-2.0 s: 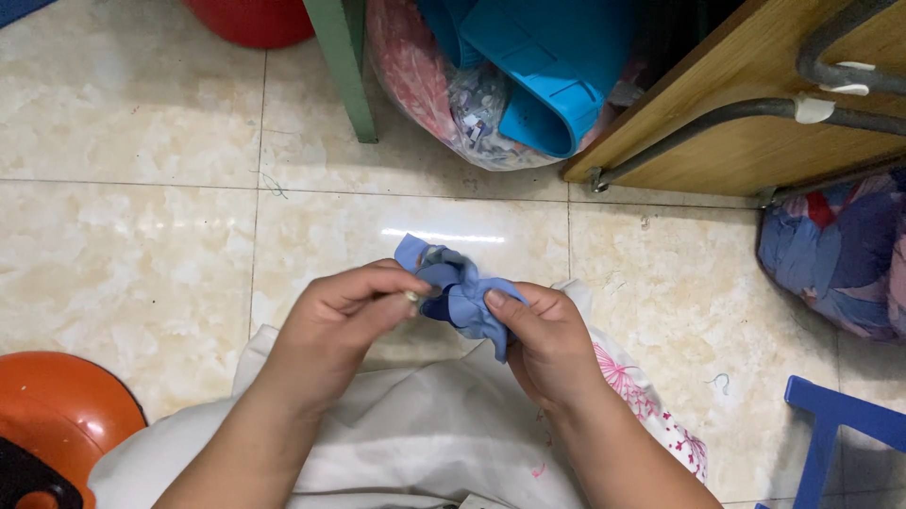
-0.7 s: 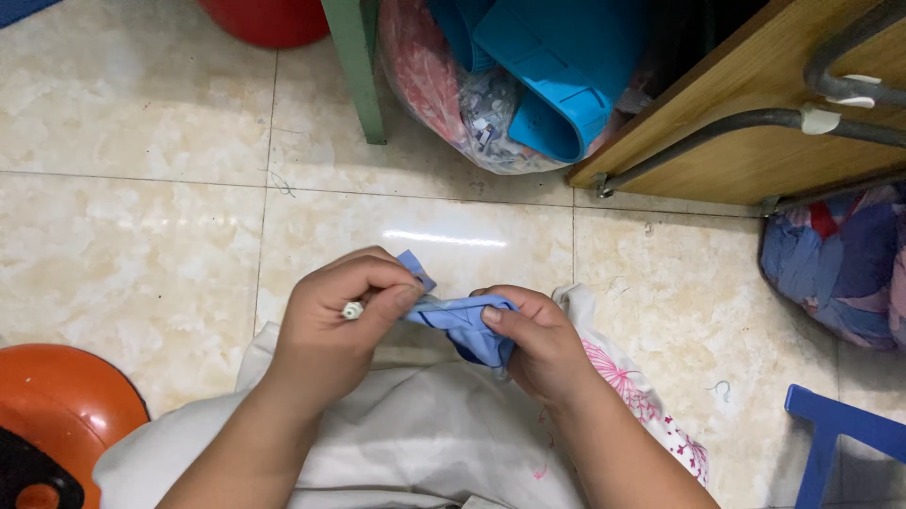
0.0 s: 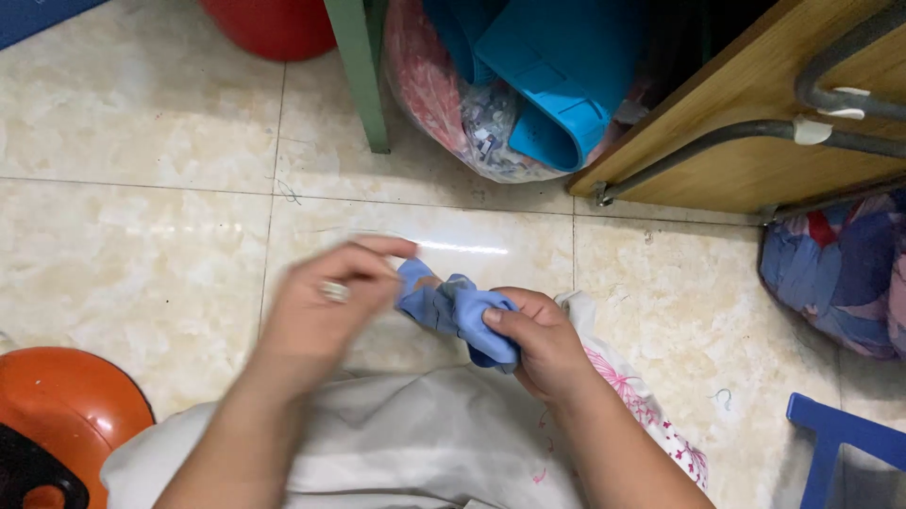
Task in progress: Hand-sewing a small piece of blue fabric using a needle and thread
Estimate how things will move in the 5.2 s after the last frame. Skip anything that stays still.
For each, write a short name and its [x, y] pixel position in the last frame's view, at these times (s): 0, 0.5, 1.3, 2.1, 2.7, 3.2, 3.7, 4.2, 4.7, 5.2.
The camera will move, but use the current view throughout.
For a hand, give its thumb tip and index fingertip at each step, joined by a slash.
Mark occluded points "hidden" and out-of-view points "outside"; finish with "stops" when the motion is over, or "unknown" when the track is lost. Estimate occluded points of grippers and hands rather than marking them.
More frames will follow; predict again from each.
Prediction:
small blue patterned fabric piece: [462, 311] [456, 315] [500, 311] [526, 330] [461, 364] [477, 308] [473, 312] [520, 280] [464, 278] [406, 307]
white-handled seam ripper: [334, 291] [327, 271] [252, 106] [241, 91] [272, 96] [394, 292] [387, 284] [365, 282] [329, 265] [332, 297]
left hand: [384, 275]/[386, 281] [411, 288]/[393, 280] [229, 129]/[239, 123] [260, 111]/[254, 90] [293, 98]/[291, 83] [439, 318]/[443, 317] [441, 297]/[443, 299] [400, 302]/[403, 302] [378, 294]/[375, 288] [379, 317]/[396, 310]
right hand: [486, 316]/[485, 327] [479, 329]/[473, 337] [567, 326]/[545, 338] [552, 344]/[537, 357] [477, 414]/[459, 422] [514, 298]/[511, 320] [509, 310]/[495, 304] [595, 265]/[590, 274] [618, 254]/[616, 287] [489, 284]/[496, 242]

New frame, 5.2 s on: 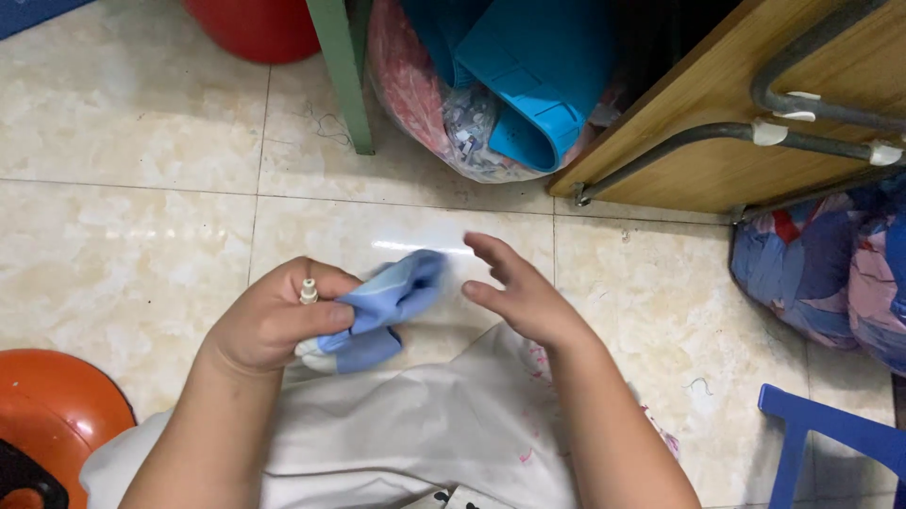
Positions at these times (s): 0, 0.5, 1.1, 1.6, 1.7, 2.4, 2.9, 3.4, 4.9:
small blue patterned fabric piece: [382, 303] [412, 280] [475, 328] [463, 301] stops
white-handled seam ripper: [309, 293] [301, 277] [414, 325] [404, 327] [404, 317] [427, 335] [427, 334] [431, 333] [447, 334]
left hand: [356, 312]/[373, 305] [348, 296]/[364, 301] [449, 326]/[451, 323] [437, 327]/[430, 330] [433, 329]/[432, 308] [420, 332]/[453, 316] [429, 331]/[453, 316] [427, 328]/[452, 320] [443, 333]/[467, 323]
right hand: [464, 281]/[472, 241] [509, 235]/[499, 239] [475, 318]/[483, 349] [488, 331]/[479, 333] [487, 333]/[477, 331] [490, 334]/[478, 339] [491, 335]/[476, 337] [488, 337]/[473, 333] [483, 334]/[478, 338]

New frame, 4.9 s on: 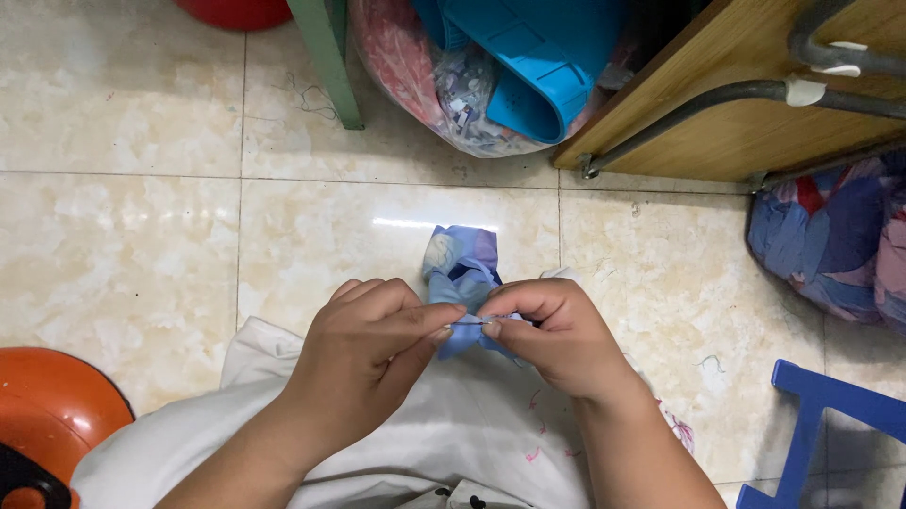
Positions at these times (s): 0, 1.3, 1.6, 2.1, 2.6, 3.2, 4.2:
white-handled seam ripper: [442, 329] [395, 293] [419, 324] [431, 327] [439, 324] stops
left hand: [437, 328]/[464, 317] [412, 302]/[421, 277] [454, 328]/[450, 343] [425, 324]/[453, 310] [430, 322]/[450, 307] [435, 321]/[462, 307] [427, 313]/[449, 318]

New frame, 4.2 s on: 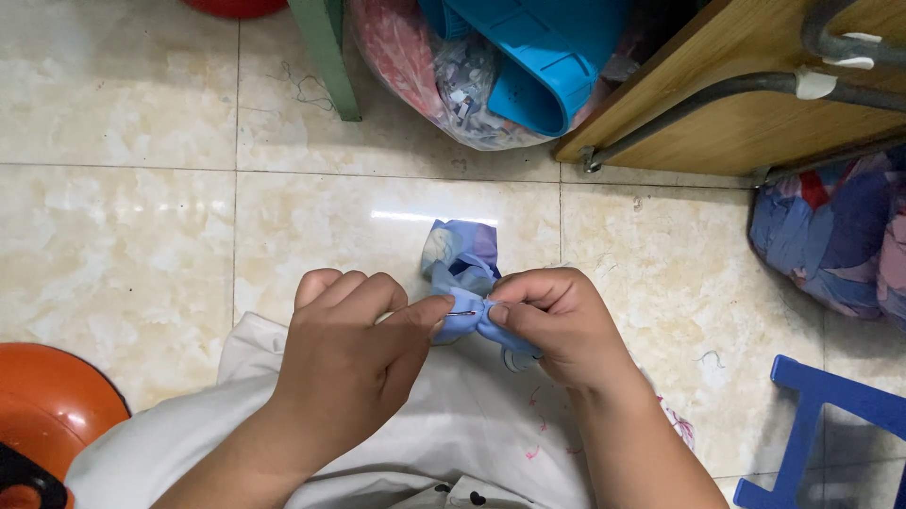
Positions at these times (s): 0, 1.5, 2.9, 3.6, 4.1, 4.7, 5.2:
small blue patterned fabric piece: [467, 290] [454, 319] [463, 302] stops
white-handled seam ripper: [440, 317] [403, 302] [434, 310] [431, 306] [437, 299] [436, 304] [435, 310]
left hand: [427, 312]/[449, 317] [441, 308]/[430, 329] [403, 320]/[444, 299] [416, 311]/[448, 292] [402, 311]/[449, 294] [403, 308]/[451, 303] [416, 311]/[454, 299]
right hand: [492, 312]/[490, 318] [477, 325]/[477, 328] [482, 308]/[472, 309] [484, 307]/[476, 300] [487, 300]/[488, 304] [483, 304]/[483, 305] [483, 306]/[480, 304]

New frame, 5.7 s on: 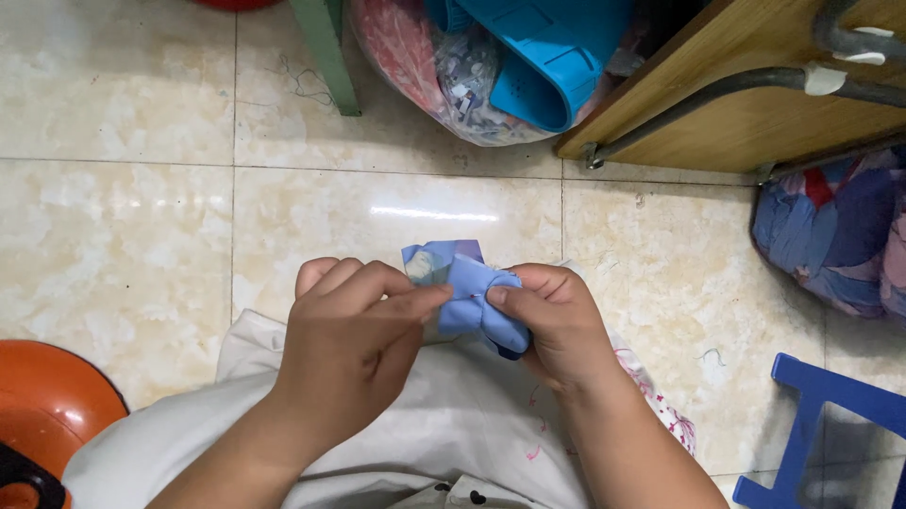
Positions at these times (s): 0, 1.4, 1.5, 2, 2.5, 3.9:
white-handled seam ripper: [439, 303] [436, 301] [437, 299] [438, 300] [418, 303] [403, 292]
left hand: [405, 307]/[454, 299] [430, 304]/[455, 294] [425, 302]/[454, 292] [419, 303]/[454, 295] [429, 307]/[448, 295] [429, 290]/[428, 312]
right hand: [492, 293]/[503, 318] [486, 300]/[485, 317] [488, 298]/[485, 314] [487, 299]/[482, 313] [477, 296]/[470, 308] [461, 335]/[468, 337]

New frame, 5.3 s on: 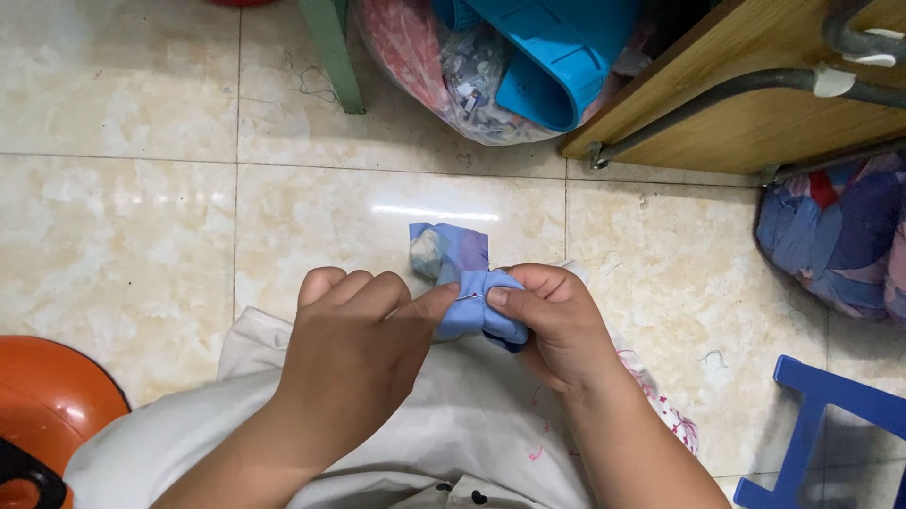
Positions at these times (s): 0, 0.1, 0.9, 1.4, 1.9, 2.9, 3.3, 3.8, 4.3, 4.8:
left hand: [418, 310]/[457, 293] [420, 307]/[460, 294] [416, 300]/[459, 296] [429, 303]/[462, 293] [424, 298]/[459, 291] [418, 294]/[459, 293] [408, 296]/[459, 292] [419, 297]/[460, 292] [434, 301]/[458, 287] [425, 297]/[461, 288]

